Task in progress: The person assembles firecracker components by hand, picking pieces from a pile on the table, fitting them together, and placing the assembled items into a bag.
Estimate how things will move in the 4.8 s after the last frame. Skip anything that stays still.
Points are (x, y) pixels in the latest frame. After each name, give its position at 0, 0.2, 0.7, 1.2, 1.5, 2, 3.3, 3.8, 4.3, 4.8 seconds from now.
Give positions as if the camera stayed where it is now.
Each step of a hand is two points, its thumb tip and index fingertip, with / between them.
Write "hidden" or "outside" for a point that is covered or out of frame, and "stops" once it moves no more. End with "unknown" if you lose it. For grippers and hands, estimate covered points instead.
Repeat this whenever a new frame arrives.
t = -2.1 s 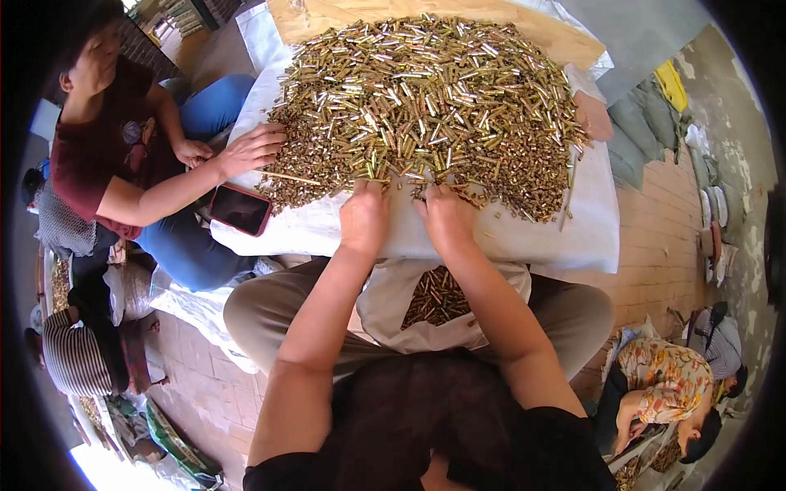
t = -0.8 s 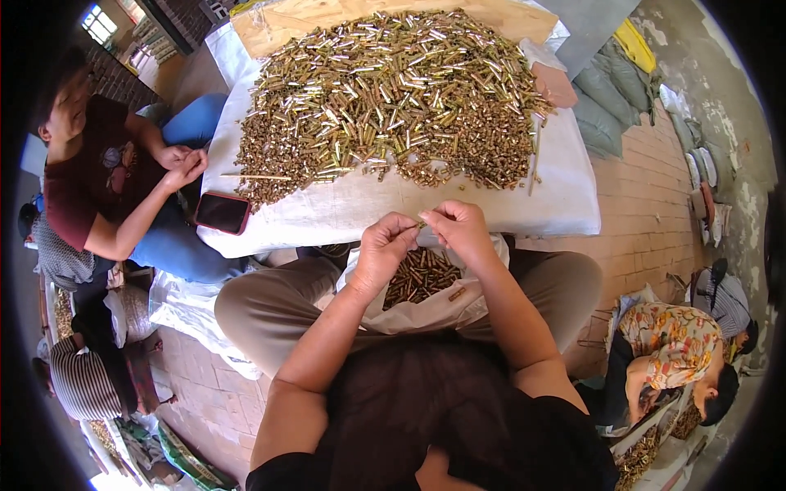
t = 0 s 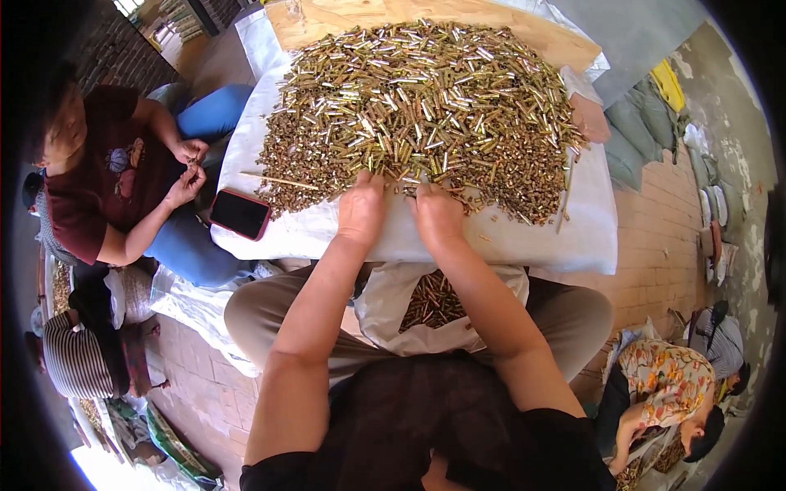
brass-colored tube: hidden (388, 196) (444, 252) (448, 261) (446, 256) (440, 258) hidden hidden hidden hidden
brass-colored tube: hidden hidden hidden hidden hidden hidden hidden hidden (427, 192) (427, 216)
left hand: (378, 192)/(380, 187) (389, 201)/(389, 193) (443, 258)/(442, 255) (448, 268)/(447, 267) (443, 263)/(442, 261) (440, 264)/(439, 262) (439, 250)/(437, 249) (411, 193)/(406, 185) (425, 196)/(426, 188) (431, 220)/(428, 211)
right hand: (409, 202)/(421, 196) (422, 204)/(430, 201) (459, 243)/(454, 244) (460, 249)/(461, 258) (458, 243)/(461, 256) (449, 245)/(456, 257) (447, 238)/(454, 250) (461, 216)/(476, 213) (476, 212)/(480, 206) (471, 213)/(464, 215)

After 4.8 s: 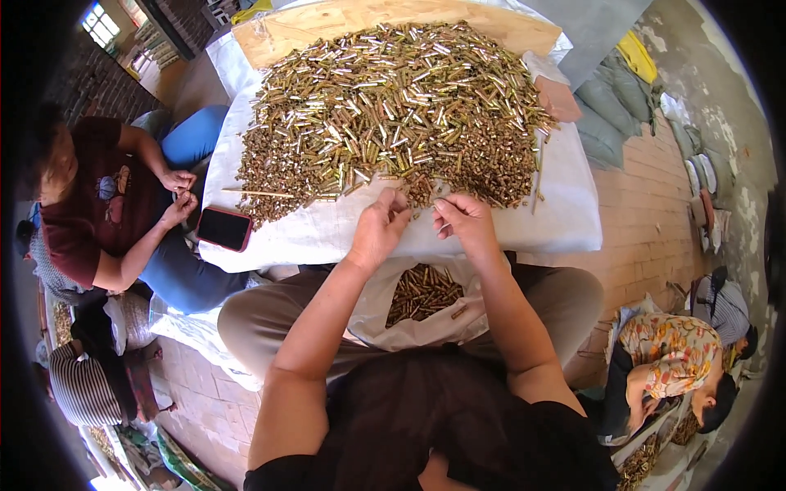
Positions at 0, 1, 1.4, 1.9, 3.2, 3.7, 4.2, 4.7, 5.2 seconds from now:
brass-colored tube: (399, 211) (425, 247) hidden hidden hidden hidden hidden hidden hidden
left hand: (403, 215)/(400, 206) (425, 252)/(426, 250) (421, 252)/(422, 253) (420, 240)/(417, 239) (417, 231)/(417, 226) (424, 243)/(423, 240) (420, 245)/(421, 246) (359, 185)/(354, 186) (402, 217)/(403, 218)
right hand: (441, 202)/(435, 206) (435, 237)/(438, 244) (425, 244)/(436, 251) (425, 236)/(431, 245) (438, 216)/(433, 226) (438, 224)/(438, 238) (424, 237)/(437, 247) (416, 206)/(431, 202) (433, 218)/(430, 218)

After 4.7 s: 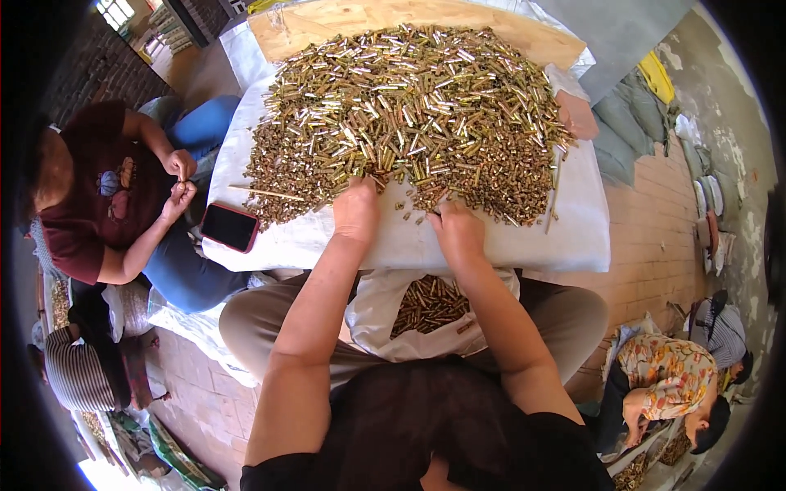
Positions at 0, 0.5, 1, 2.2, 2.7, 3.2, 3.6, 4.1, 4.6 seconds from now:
brass-colored tube: hidden (422, 244) (434, 254) (442, 262) hidden hidden hidden hidden hidden
brass-colored tube: hidden hidden hidden hidden hidden hidden (377, 189) (426, 240) (450, 254)
left hand: (374, 190)/(369, 191) (418, 229)/(418, 229) (437, 258)/(439, 254) (442, 267)/(442, 267) (434, 266)/(437, 264) (373, 188)/(379, 181) (375, 194)/(376, 185) (417, 237)/(421, 231) (446, 260)/(448, 257)
right hand: (431, 216)/(446, 212) (449, 231)/(446, 231) (453, 252)/(450, 253) (450, 251)/(456, 260) (439, 250)/(453, 259) (441, 213)/(451, 207) (443, 211)/(452, 206) (453, 235)/(448, 237) (463, 245)/(456, 253)

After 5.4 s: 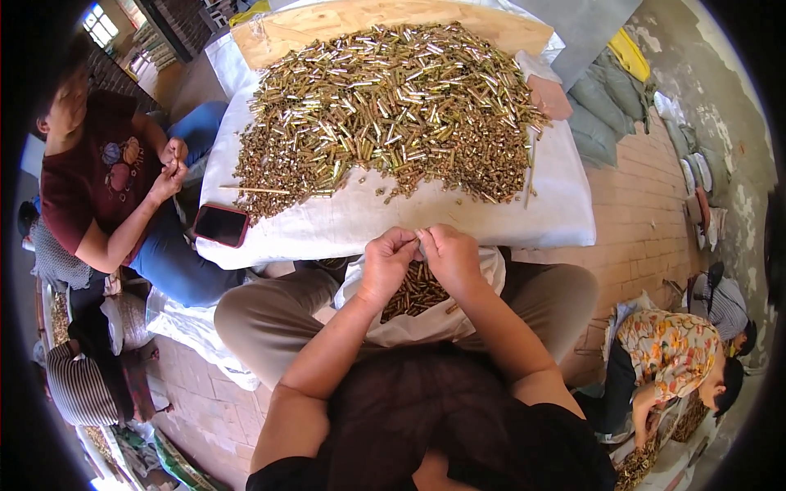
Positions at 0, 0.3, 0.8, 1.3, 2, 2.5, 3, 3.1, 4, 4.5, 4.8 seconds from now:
brass-colored tube: hidden hidden hidden (412, 219) (423, 238) hidden hidden hidden hidden hidden hidden
brass-colored tube: hidden hidden hidden hidden hidden hidden hidden hidden (384, 195) (416, 225) (419, 226)
left hand: (416, 242)/(419, 242) (413, 245)/(416, 245) (395, 176)/(394, 173) (411, 224)/(411, 220) (421, 245)/(422, 239) (408, 238)/(409, 237) (403, 233)/(403, 231) (407, 239)/(407, 236) (387, 202)/(386, 198) (411, 228)/(409, 224) (415, 232)/(413, 227)
right hand: (420, 233)/(432, 242) (415, 228)/(424, 233) (415, 198)/(422, 194) (429, 206)/(427, 212) (432, 226)/(444, 238) (409, 227)/(422, 235) (407, 226)/(418, 235) (409, 225)/(420, 232) (414, 206)/(419, 208) (425, 212)/(424, 225) (425, 214)/(430, 228)

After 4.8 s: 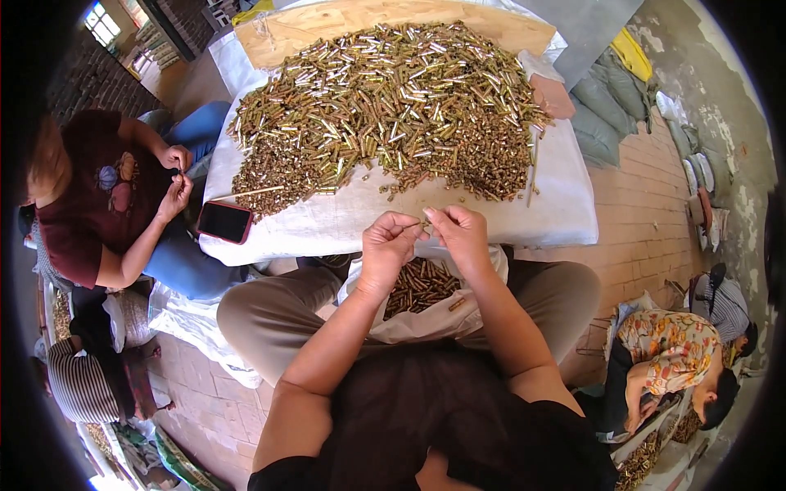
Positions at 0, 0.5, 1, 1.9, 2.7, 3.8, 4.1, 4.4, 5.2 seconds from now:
left hand: (418, 229)/(417, 224) (416, 228)/(415, 225) (417, 228)/(417, 228) (386, 198)/(380, 200) (399, 222)/(405, 217) (412, 231)/(415, 231) (412, 230)/(416, 229) (412, 230)/(416, 229) (403, 226)/(400, 228)
right hand: (429, 211)/(433, 225) (428, 211)/(433, 230) (421, 216)/(435, 230) (426, 182)/(422, 177) (432, 217)/(429, 216) (441, 221)/(433, 230) (441, 221)/(432, 227) (442, 221)/(433, 227) (425, 218)/(420, 231)

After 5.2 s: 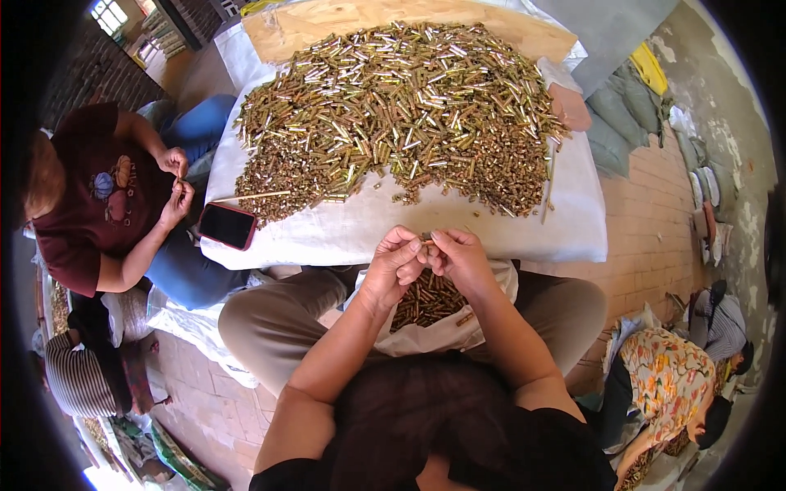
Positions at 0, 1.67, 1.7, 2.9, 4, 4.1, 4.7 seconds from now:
left hand: (415, 240)/(413, 242) (424, 246)/(425, 243) (424, 247)/(426, 244) (376, 201)/(371, 195) (435, 247)/(435, 241) (432, 243)/(431, 239) (433, 257)/(435, 256)
right hand: (438, 231)/(432, 245) (450, 242)/(445, 251) (450, 242)/(445, 251) (417, 212)/(426, 203) (450, 236)/(447, 242) (444, 244)/(442, 250) (442, 236)/(444, 245)

